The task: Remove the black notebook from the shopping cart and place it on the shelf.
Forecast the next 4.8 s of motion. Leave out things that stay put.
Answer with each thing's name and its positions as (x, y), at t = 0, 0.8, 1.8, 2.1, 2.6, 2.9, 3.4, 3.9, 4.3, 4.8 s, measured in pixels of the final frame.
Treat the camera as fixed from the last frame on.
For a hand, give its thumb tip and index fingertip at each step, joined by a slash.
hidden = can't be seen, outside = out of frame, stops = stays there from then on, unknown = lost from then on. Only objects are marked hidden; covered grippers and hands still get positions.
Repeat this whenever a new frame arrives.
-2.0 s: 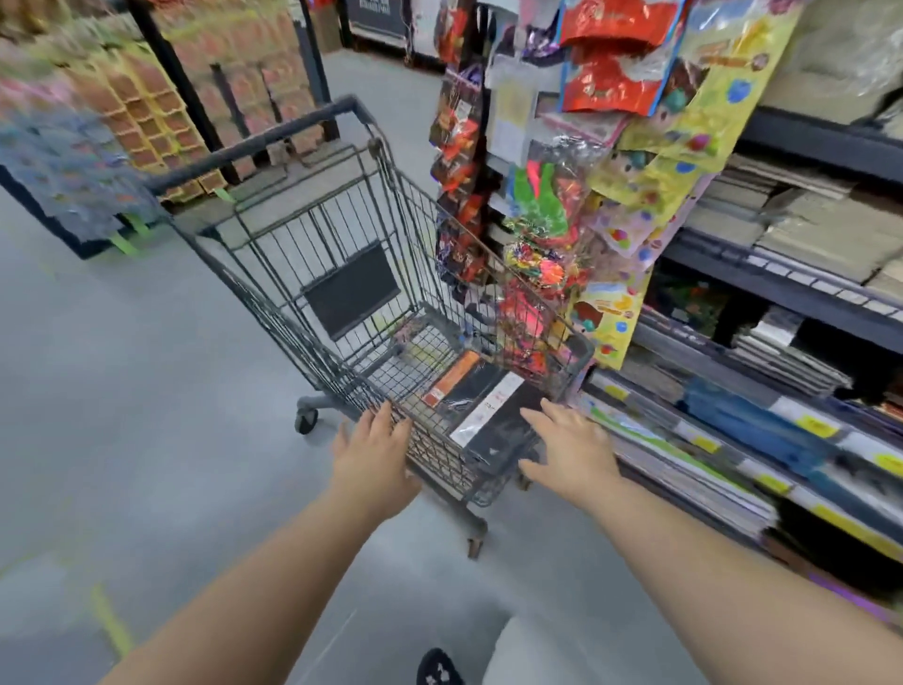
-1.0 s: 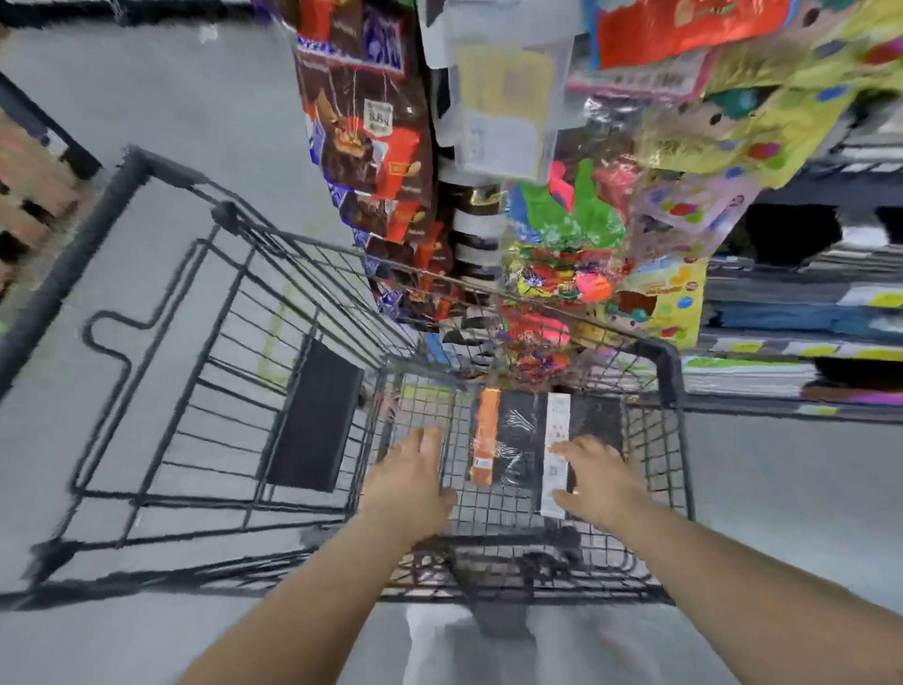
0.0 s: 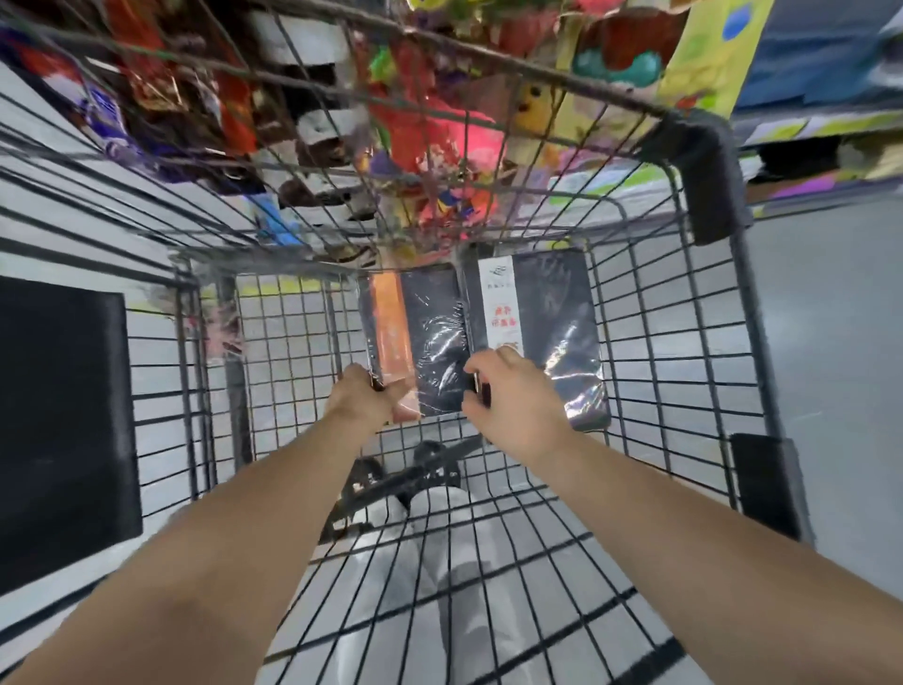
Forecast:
black notebook with orange edge band: (416, 340) (253, 365) (115, 371) hidden hidden outside outside outside outside outside
black notebook with orange edge band: hidden (411, 329) (427, 367) (617, 364) outside outside outside outside outside outside
left hand: (409, 378)/(373, 384) (241, 369)/(224, 346) (71, 361)/(43, 368) unknown
right hand: (466, 390)/(465, 366) (393, 373)/(409, 332) (419, 353)/(445, 339) (678, 383)/(675, 349) outside outside outside outside outside outside

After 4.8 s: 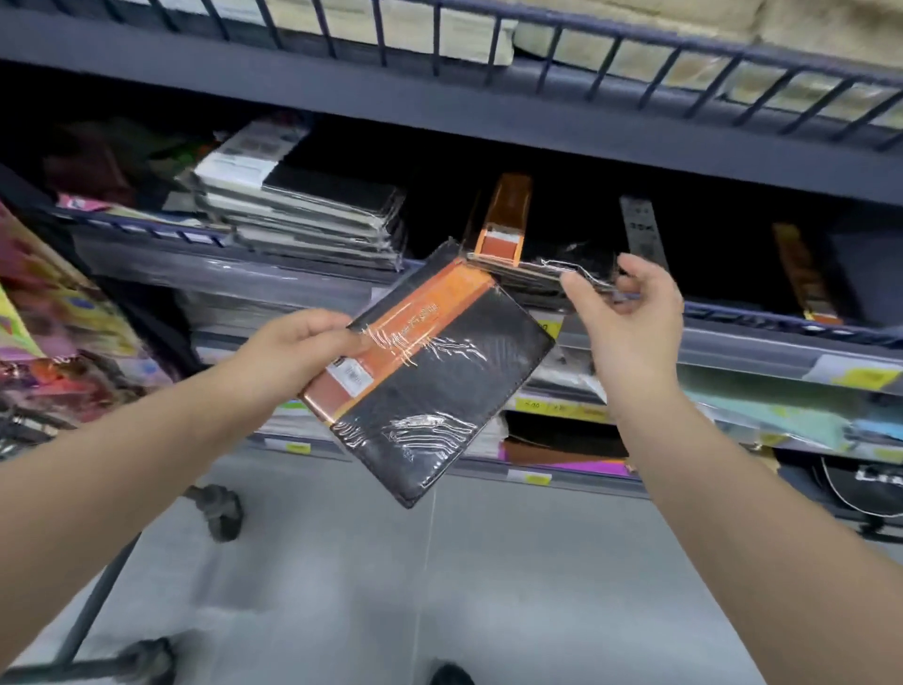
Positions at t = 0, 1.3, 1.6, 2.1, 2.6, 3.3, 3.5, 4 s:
black notebook with orange edge band: (423, 374) (575, 246) (570, 240) (554, 222) stops
left hand: (376, 348)/(381, 353) (436, 347)/(436, 264) (453, 346)/(444, 251) (444, 376)/(440, 284) outside unknown
right hand: (567, 270)/(617, 252) (613, 277)/(614, 287) (604, 293)/(650, 270) (560, 316)/(593, 324) (313, 419)/(337, 339) unknown

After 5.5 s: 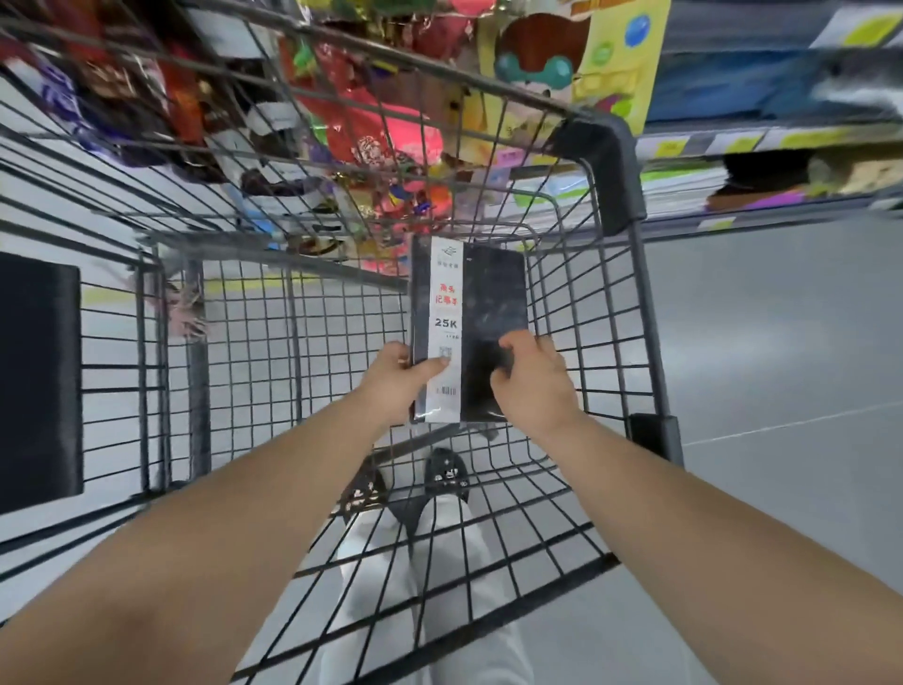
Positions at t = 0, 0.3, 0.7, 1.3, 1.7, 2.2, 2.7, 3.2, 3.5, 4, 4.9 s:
black notebook with white band: (468, 329) (369, 331) (259, 346) (254, 333) (131, 517) hidden outside outside outside outside outside
small black notebook with yellow-orange band: hidden (470, 328) (461, 336) (453, 336) (706, 553) hidden hidden outside outside outside outside
left hand: (448, 357)/(424, 356) (345, 339)/(312, 323) (265, 351)/(208, 343) (238, 333)/(152, 324) (74, 474)/outside unknown
right hand: (501, 368)/(503, 338) (466, 367)/(492, 340) (458, 385)/(516, 320) (471, 336)/(486, 326) (611, 408)/(653, 396) unknown

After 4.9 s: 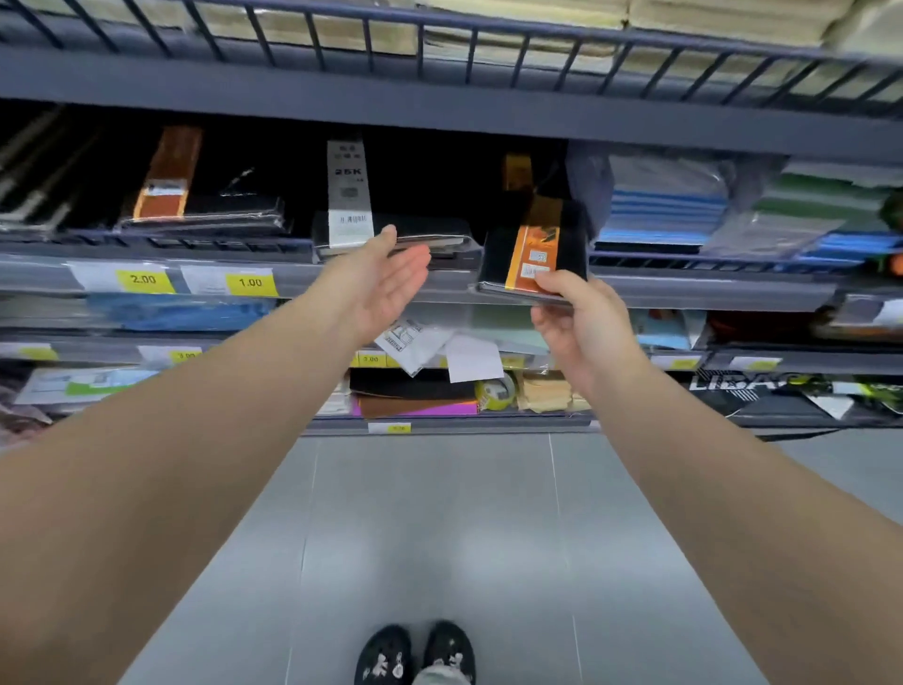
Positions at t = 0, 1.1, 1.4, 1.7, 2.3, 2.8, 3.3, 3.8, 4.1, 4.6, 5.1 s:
small black notebook with yellow-orange band: (533, 251) (533, 198) (537, 207) stops
left hand: (395, 234)/(400, 243) (420, 279)/(422, 279) (368, 320)/(362, 314) (65, 417)/(79, 361) unknown
right hand: (536, 281)/(545, 267) (552, 239)/(553, 228) (471, 318)/(479, 279) (287, 391)/(302, 276) outside outside outside outside outside outside outside

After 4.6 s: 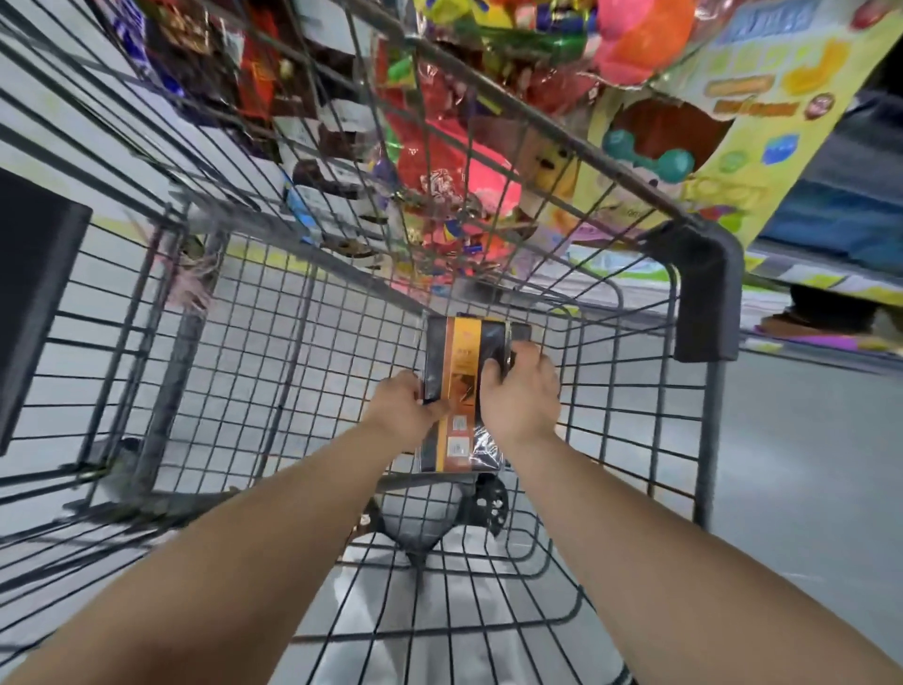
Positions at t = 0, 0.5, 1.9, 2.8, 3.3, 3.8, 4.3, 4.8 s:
small black notebook with yellow-orange band: (468, 394) (362, 336) hidden outside outside outside outside outside
small black notebook with yellow-orange band: hidden (482, 383) hidden outside outside outside outside outside
left hand: (454, 398)/(423, 400) (357, 334)/(328, 329) unknown
right hand: (496, 355)/(517, 338) (464, 395)/(524, 378) unknown

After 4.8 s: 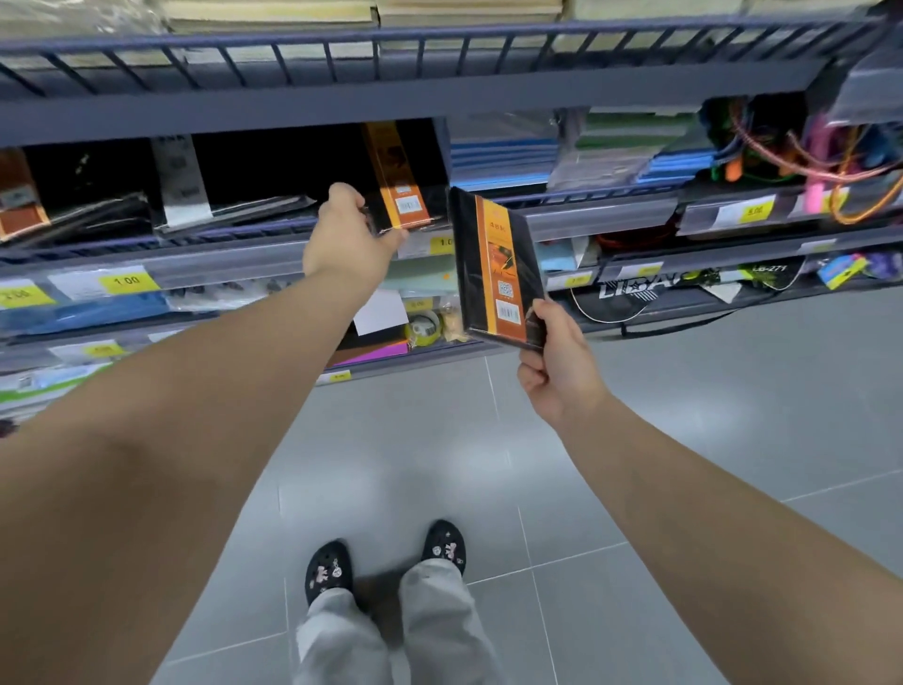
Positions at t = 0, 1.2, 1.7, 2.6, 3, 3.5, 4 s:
small black notebook with yellow-orange band: (498, 270) (388, 166) (379, 162) (391, 148) stops
left hand: (403, 222)/(357, 201) (325, 277)/(308, 222) (332, 238)/(311, 220) (359, 186)/(355, 146) (263, 272)/(214, 226) (238, 255)/(188, 200) (230, 261)/(193, 210)
right hand: (530, 309)/(528, 305) (400, 221)/(404, 195) (404, 202)/(396, 185) (434, 185)/(423, 176) (314, 222)/(299, 196) (287, 234)/(270, 194) (234, 230)/(239, 188)

